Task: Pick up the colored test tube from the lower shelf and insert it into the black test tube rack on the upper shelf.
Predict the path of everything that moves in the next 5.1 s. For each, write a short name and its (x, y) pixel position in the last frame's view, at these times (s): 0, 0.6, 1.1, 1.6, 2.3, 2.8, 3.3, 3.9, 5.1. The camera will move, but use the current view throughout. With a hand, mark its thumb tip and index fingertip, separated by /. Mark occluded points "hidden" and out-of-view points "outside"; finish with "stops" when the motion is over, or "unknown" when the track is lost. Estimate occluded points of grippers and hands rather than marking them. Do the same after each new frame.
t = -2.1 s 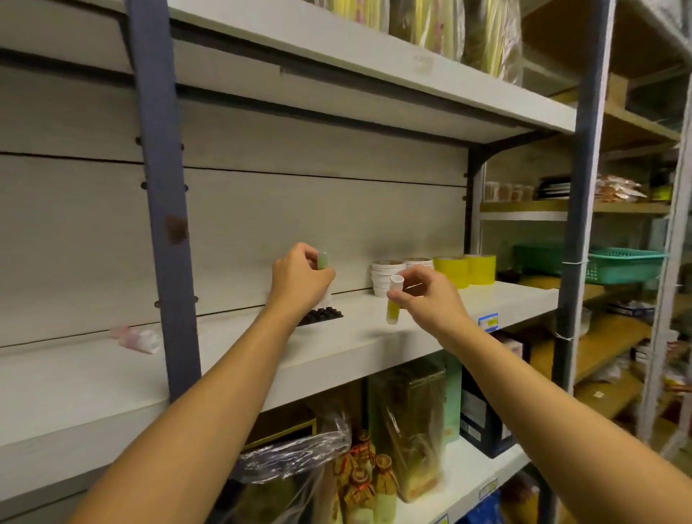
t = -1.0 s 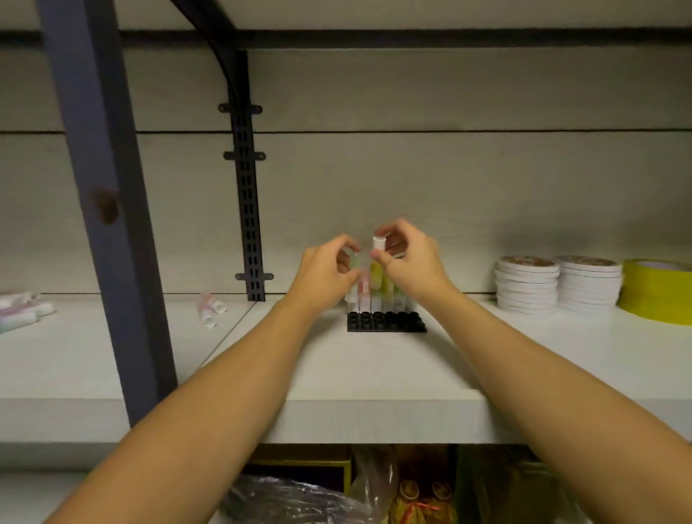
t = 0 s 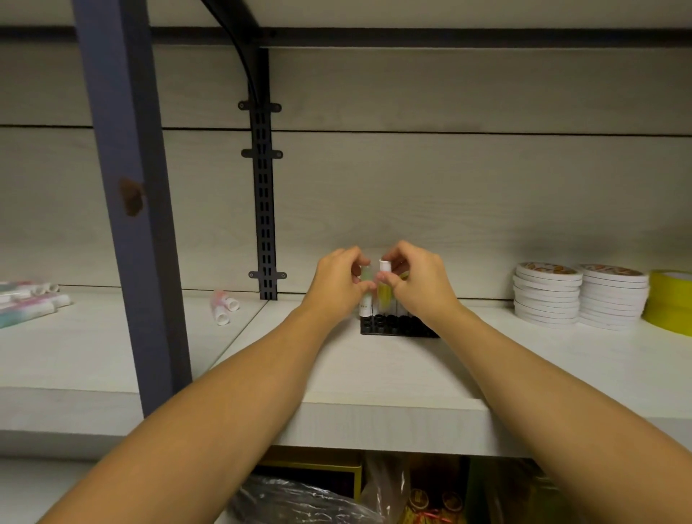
yellow test tube: (384, 286) (391, 293) (395, 279) (400, 260) (383, 293) (379, 294) stops
left hand: (375, 286)/(365, 269) (375, 286)/(364, 267) (374, 284)/(365, 266) (377, 289)/(368, 274) (324, 271)/(331, 250) (330, 280)/(333, 259) (329, 300)/(336, 291) (297, 359)/(307, 328) outside
right hand: (380, 273)/(387, 265) (387, 282)/(394, 266) (385, 289)/(402, 282) (401, 261)/(412, 247) (376, 288)/(387, 270) (376, 294)/(378, 272) (408, 302)/(397, 262) (492, 367)/(481, 345) outside

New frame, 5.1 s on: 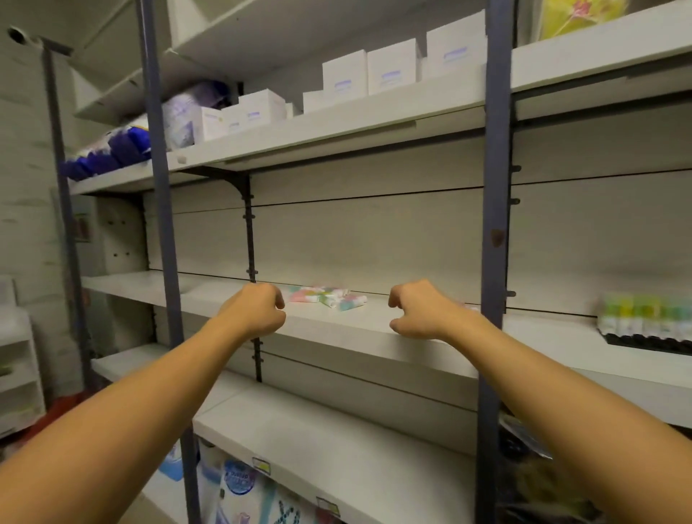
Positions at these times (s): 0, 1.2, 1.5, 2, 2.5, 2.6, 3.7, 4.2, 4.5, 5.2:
pink test tube: hidden (304, 298) (300, 299) (280, 281) (293, 280) (301, 280) (442, 326) (588, 357) (670, 355) (671, 294)
green test tube: hidden (329, 302) (329, 302) (331, 288) (334, 273) (343, 276) (588, 384) outside outside outside
left hand: (274, 315)/(283, 307) (298, 303)/(298, 296) (290, 302)/(296, 296) (277, 277)/(278, 269) (293, 275)/(294, 267) (303, 272)/(305, 268) (451, 309)/(462, 300) (611, 339)/(621, 330) outside (673, 272)/(685, 269)
right hand: (399, 319)/(391, 303) (338, 285)/(338, 279) (333, 287)/(334, 282) (325, 294)/(326, 293) (333, 273)/(335, 270) (341, 277)/(342, 273) (577, 381)/(585, 368) outside outside outside

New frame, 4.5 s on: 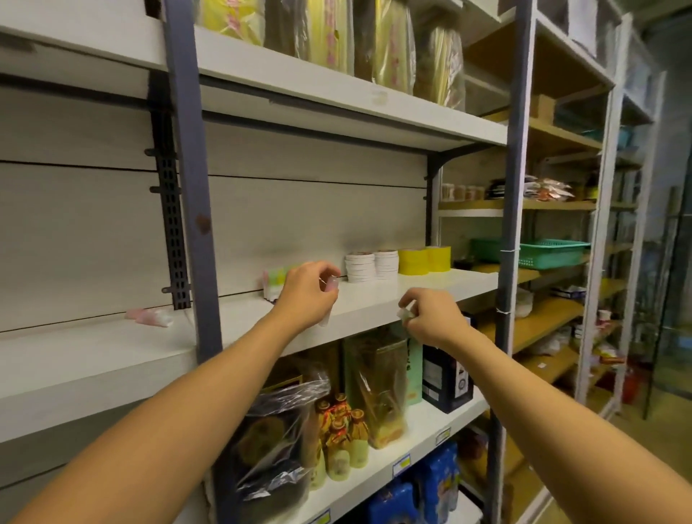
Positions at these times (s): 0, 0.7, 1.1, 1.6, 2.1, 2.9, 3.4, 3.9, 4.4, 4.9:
pink test tube: (328, 298) (308, 261) (290, 261) (293, 272) (290, 280) stops
green test tube: (405, 314) (352, 267) (313, 258) (308, 267) (303, 269) (295, 280) (301, 280) stops
left hand: (335, 279)/(339, 272) (306, 247)/(311, 245) (289, 249)/(290, 246) (292, 264)/(288, 255) (293, 272)/(286, 265) (262, 264)/(259, 254) (271, 274)/(267, 265) (282, 297)/(274, 288) (218, 328)/(199, 320) (6, 424)/outside
right hand: (404, 318)/(398, 304) (352, 270)/(347, 260) (310, 258)/(310, 249) (303, 261)/(306, 251) (299, 264)/(303, 256) (293, 275)/(293, 266) (312, 278)/(302, 260) (344, 297)/(337, 286) (303, 308)/(286, 288) (172, 361)/(136, 328)

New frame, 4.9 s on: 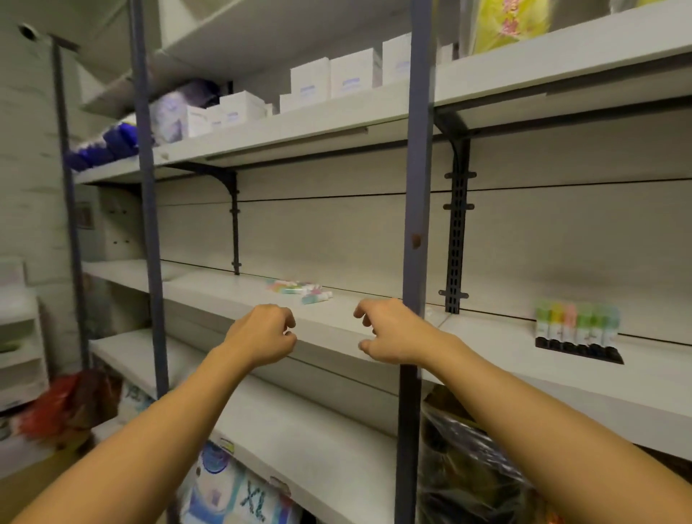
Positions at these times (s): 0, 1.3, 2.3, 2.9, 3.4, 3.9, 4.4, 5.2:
blue test tube: hidden (284, 287) (290, 284) (271, 268) (288, 275) (321, 295) (396, 318) (567, 319)
blue test tube: (316, 297) (316, 297) (314, 300) (310, 292) (317, 286) (349, 317) (478, 357) (688, 363)
left hand: (290, 332)/(294, 321) (267, 284)/(273, 280) (284, 284)/(292, 281) (273, 264)/(273, 257) (287, 271)/(294, 266) (313, 297)/(325, 284) (386, 323)/(402, 300) (563, 323)/(577, 302)
right hand: (360, 339)/(353, 308) (313, 285)/(314, 274) (317, 294)/(307, 292) (307, 291)/(306, 292) (310, 291)/(310, 283) (342, 329)/(341, 314) (464, 370)/(471, 352) (673, 377)/(677, 360)

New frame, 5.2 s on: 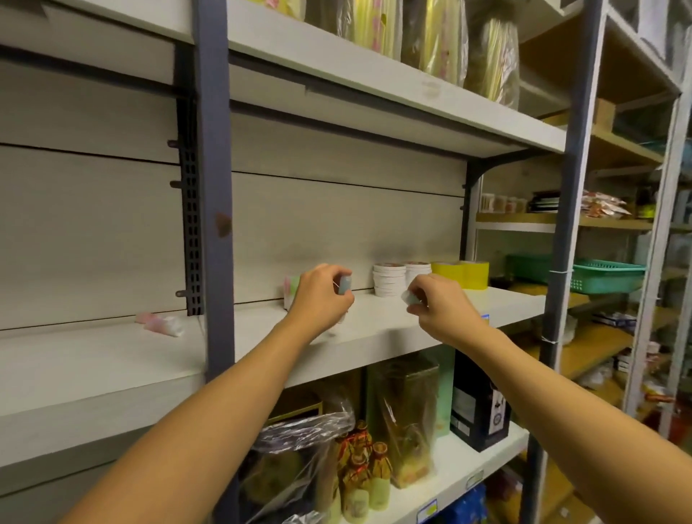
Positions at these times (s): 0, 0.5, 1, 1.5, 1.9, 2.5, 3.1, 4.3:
blue test tube: (344, 288) (342, 261) (328, 274) (326, 288) (329, 290) (327, 291) (327, 291) hidden
blue test tube: (411, 297) (391, 271) (352, 276) (342, 281) (341, 282) (338, 288) (337, 289) hidden
left hand: (347, 292)/(350, 273) (344, 262)/(349, 249) (333, 268)/(331, 256) (334, 279)/(328, 267) (332, 279)/(329, 269) (326, 273)/(324, 259) (314, 273)/(313, 262) (304, 328)/(285, 316)
right hand: (409, 308)/(410, 297) (391, 274)/(393, 268) (349, 272)/(348, 261) (339, 275)/(341, 265) (339, 275)/(341, 264) (335, 283)/(338, 273) (334, 284)/(334, 275) (363, 324)/(347, 297)

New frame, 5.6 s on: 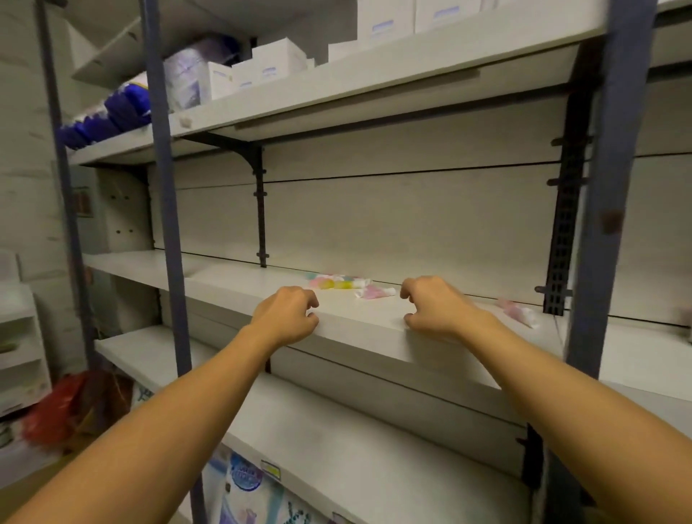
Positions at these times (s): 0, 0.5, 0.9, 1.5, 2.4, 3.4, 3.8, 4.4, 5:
yellow test tube: (328, 284) (328, 284) (329, 281) (320, 272) (350, 261) (507, 297) (691, 341) outside outside
yellow test tube: (349, 284) (349, 284) (349, 284) (343, 287) (390, 262) (645, 299) outside outside outside
left hand: (315, 314)/(316, 303) (308, 284)/(311, 276) (330, 286)/(327, 280) (320, 264)/(321, 259) (353, 248)/(357, 245) (516, 275)/(528, 261) outside outside outside
right hand: (412, 314)/(404, 297) (371, 278)/(367, 264) (368, 272)/(361, 267) (354, 285)/(348, 285) (397, 266)/(392, 260) (654, 322)/(645, 295) outside outside outside

